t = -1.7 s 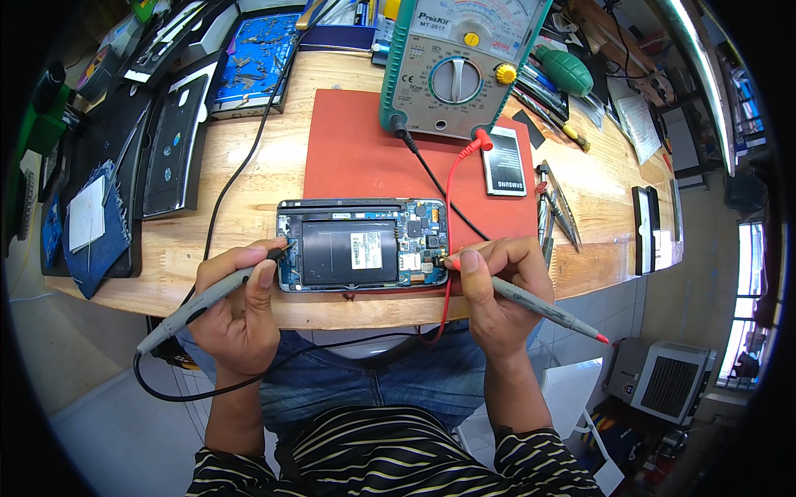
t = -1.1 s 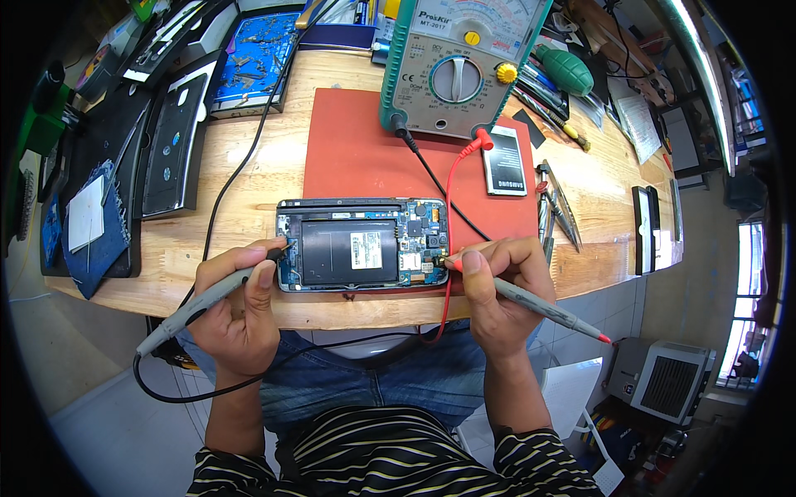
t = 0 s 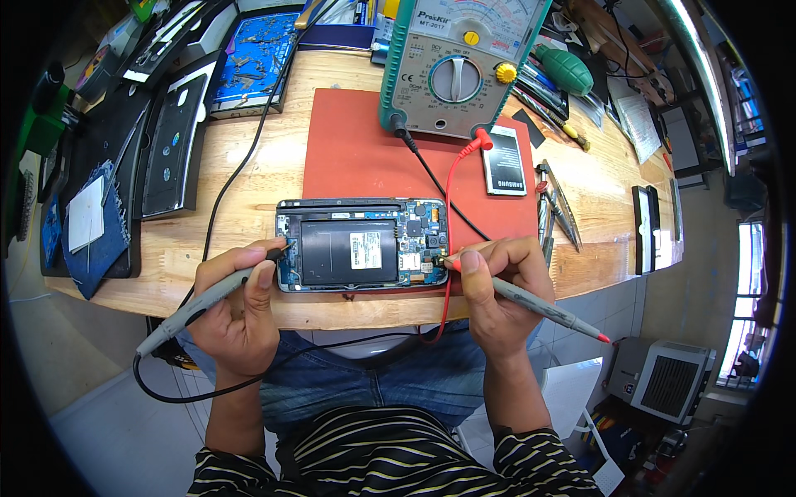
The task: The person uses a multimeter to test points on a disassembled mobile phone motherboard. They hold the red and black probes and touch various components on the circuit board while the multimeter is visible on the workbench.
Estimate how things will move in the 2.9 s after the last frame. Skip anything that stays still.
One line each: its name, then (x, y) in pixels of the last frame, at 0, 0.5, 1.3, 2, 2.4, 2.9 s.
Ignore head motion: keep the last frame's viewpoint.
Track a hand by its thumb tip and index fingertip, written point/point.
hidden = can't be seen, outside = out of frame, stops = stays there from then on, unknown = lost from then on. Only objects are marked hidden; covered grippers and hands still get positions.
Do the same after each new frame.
grey multimeter probe with red lead: (526, 298) (525, 298) (556, 266) (527, 267) (523, 272) (523, 272)
right hand: (462, 251)/(485, 265) (462, 252)/(485, 266) (503, 238)/(522, 225) (468, 228)/(471, 236) (460, 233)/(466, 241) (461, 233)/(465, 242)

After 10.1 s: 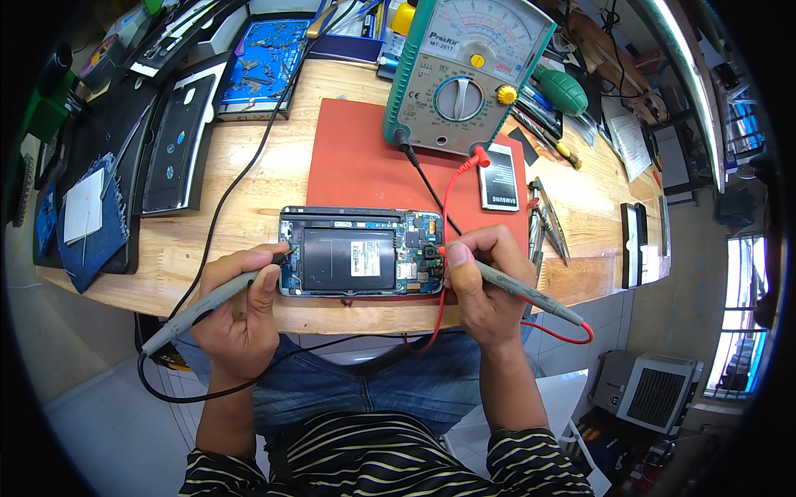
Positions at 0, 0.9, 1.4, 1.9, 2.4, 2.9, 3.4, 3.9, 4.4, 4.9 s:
grey multimeter probe with black lead: (213, 299) (212, 281) (211, 250) (207, 241) (206, 244) (206, 275) (204, 299) stops
grey multimeter probe with red lead: (512, 286) hidden hidden hidden outside (602, 373) (553, 308) (536, 315) stops
left hand: (269, 270)/(261, 258) (271, 257)/(266, 244) (270, 238)/(265, 228) (266, 234)/(261, 224) (263, 236)/(259, 226) (266, 258)/(257, 242) (271, 274)/(258, 253) stops

